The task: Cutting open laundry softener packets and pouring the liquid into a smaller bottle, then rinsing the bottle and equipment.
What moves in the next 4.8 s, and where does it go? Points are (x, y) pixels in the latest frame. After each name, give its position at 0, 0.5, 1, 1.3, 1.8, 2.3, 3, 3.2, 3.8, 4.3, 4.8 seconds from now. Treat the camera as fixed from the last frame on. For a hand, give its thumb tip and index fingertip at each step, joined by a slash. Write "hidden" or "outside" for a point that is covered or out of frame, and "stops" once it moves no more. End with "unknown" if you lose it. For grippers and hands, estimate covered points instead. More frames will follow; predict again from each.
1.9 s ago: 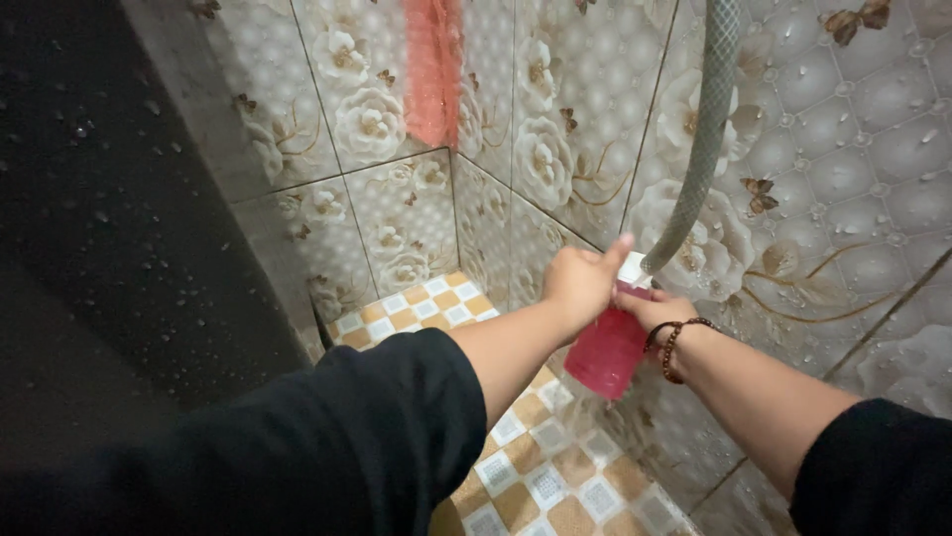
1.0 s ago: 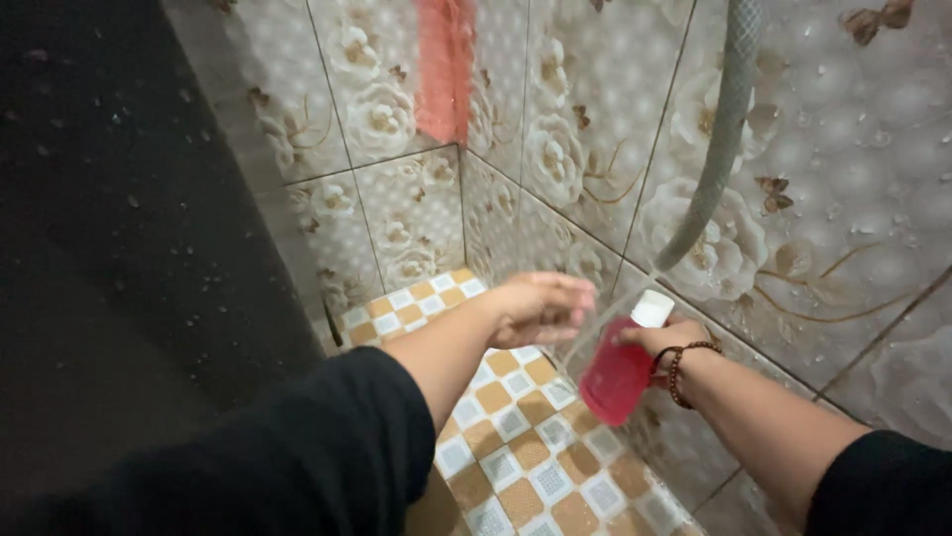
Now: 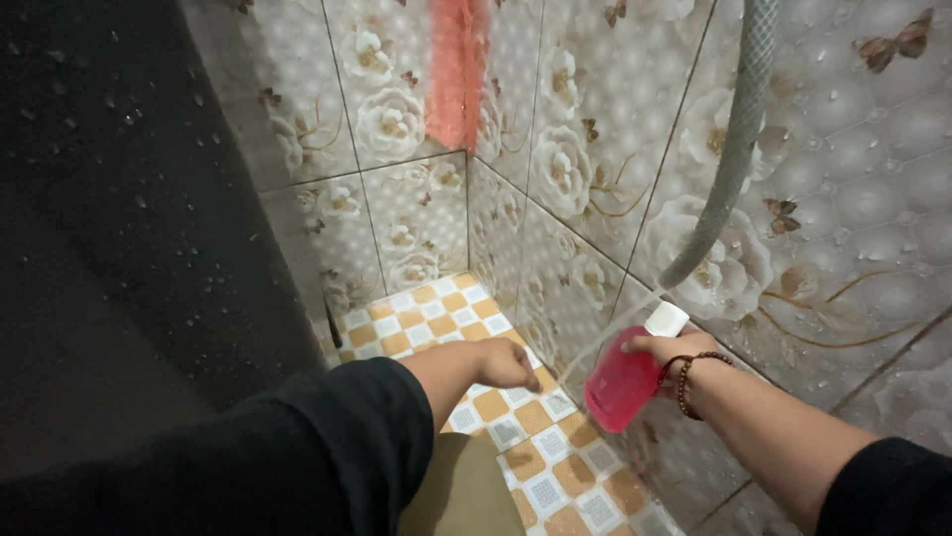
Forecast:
pink bottle with white cap: (628, 372) (612, 385) (610, 384) (611, 379) (614, 377) (622, 375) (604, 364) (604, 365) (601, 358) (607, 362) (595, 355)
left hand: (537, 392)/(523, 382) (505, 475)/(492, 478) (511, 489)/(494, 440) (486, 434)/(475, 408) (469, 423)/(455, 412) (532, 209)/(566, 220) outside/(521, 25) (289, 37)/(479, 63) (253, 258)/(375, 249) outside outside
right hand: (628, 343)/(647, 338) (613, 358)/(634, 361) (612, 358)/(627, 365) (612, 353)/(628, 354) (616, 350)/(636, 353) (622, 348)/(636, 351) (605, 335)/(619, 336) (608, 337)/(618, 340) (607, 328)/(619, 334) (610, 334)/(619, 340) (597, 327)/(603, 331)

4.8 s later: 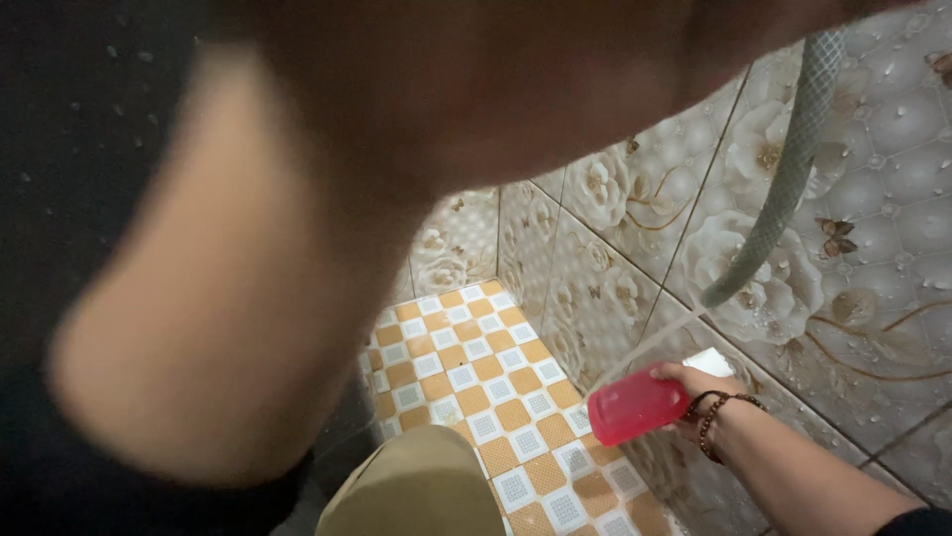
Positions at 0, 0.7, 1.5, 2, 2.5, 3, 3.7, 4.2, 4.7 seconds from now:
pink bottle with white cap: (647, 400) (656, 362) (657, 378) (680, 371) (676, 376) (673, 412) (662, 429) (636, 425) (629, 208)
left hand: outside (633, 399)/(622, 340) (612, 340)/(631, 377) (686, 425)/(655, 356) (658, 326)/(643, 346) (688, 351)/(681, 357) (692, 397)/(672, 366) (662, 405)/(647, 379) (661, 159)/(611, 157)
right hand: (655, 371)/(660, 376) (671, 328)/(672, 345) (665, 338)/(663, 337) (702, 332)/(689, 335) (682, 344)/(674, 342) (697, 358)/(693, 356) (708, 369)/(687, 369) (651, 414)/(635, 427) (639, 195)/(674, 222)

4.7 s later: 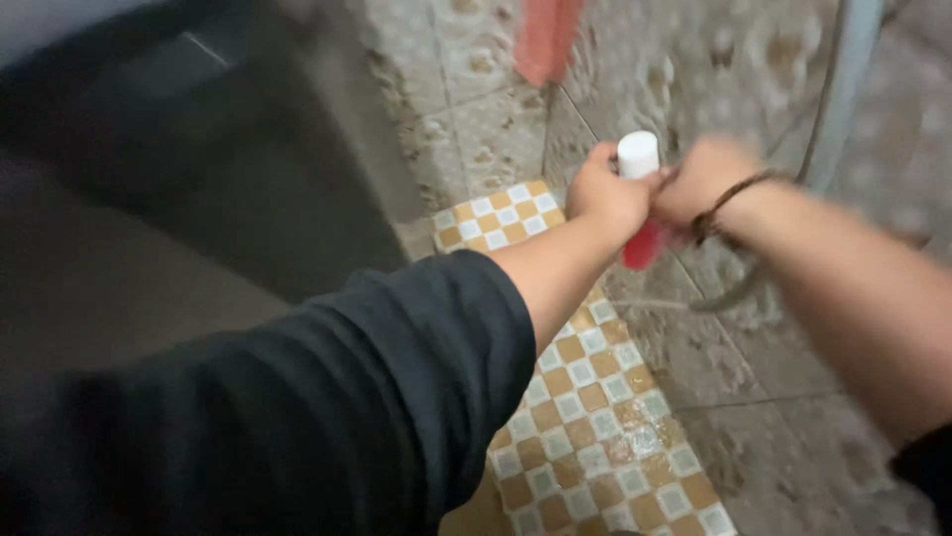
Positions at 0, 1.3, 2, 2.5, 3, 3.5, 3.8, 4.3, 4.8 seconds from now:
pink bottle with white cap: (641, 208) outside hidden outside outside stops
left hand: (670, 171)/(627, 155) outside unknown
right hand: (650, 193)/(678, 212) outside outside outside outside outside outside outside outside

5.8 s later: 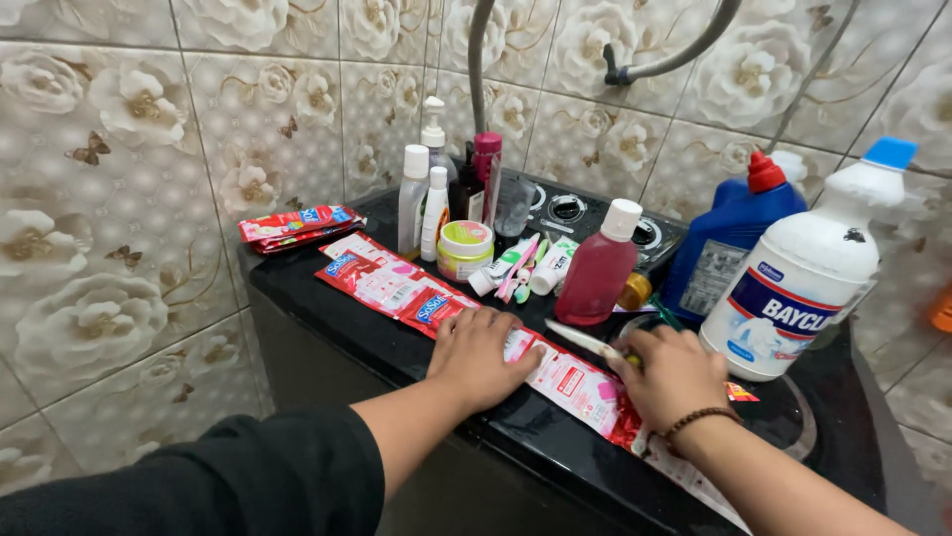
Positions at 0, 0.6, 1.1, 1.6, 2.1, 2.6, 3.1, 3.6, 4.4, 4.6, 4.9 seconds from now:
orange-handled scissors: (617, 354) (535, 292) (544, 275) (536, 280) stops
small red packet scrap: hidden hidden (583, 388) (594, 391) (586, 363) (472, 329) (323, 245) hidden hidden hidden hidden
small red packet scrap: (739, 393) (739, 393) (754, 398) (768, 402) (692, 389) (483, 341) (275, 221) hidden hidden hidden hidden
left hand: (539, 356)/(514, 325) (540, 289)/(533, 300) (550, 270)/(539, 266) (610, 436)/(615, 389) (599, 380)/(599, 369) (475, 317)/(481, 316) (302, 234)/(301, 228) (315, 215)/(320, 210) (470, 250)/(472, 248) (642, 325)/(636, 318) (933, 485)/(924, 467)
right hand: (612, 362)/(620, 353) (556, 293)/(554, 289) (686, 400)/(676, 391) (748, 407)/(766, 398) (689, 376)/(687, 374) (489, 315)/(493, 313) (310, 224)/(312, 217) (350, 222)/(353, 222) (482, 261)/(481, 262) (644, 336)/(640, 337) (914, 474)/(909, 476)

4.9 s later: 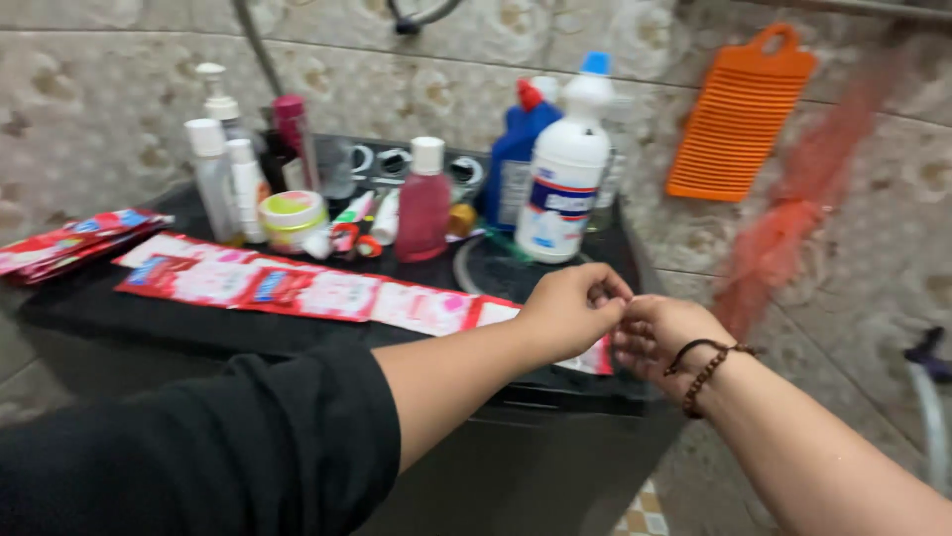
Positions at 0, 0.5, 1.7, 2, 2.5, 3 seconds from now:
orange plastic washboard: (738, 119) (738, 119) (723, 120) (727, 100) (756, 186) (718, 298)
left hand: (623, 308)/(622, 299) (752, 268)/(753, 264) (717, 177)/(714, 173) (713, 179)/(708, 174) (686, 184)/(676, 194) (648, 271)/(611, 254)
right hand: (627, 307)/(626, 310) (746, 269)/(739, 277) (806, 168)/(812, 168) (797, 227)/(809, 224) (824, 152)/(801, 155) (803, 280)/(771, 276)

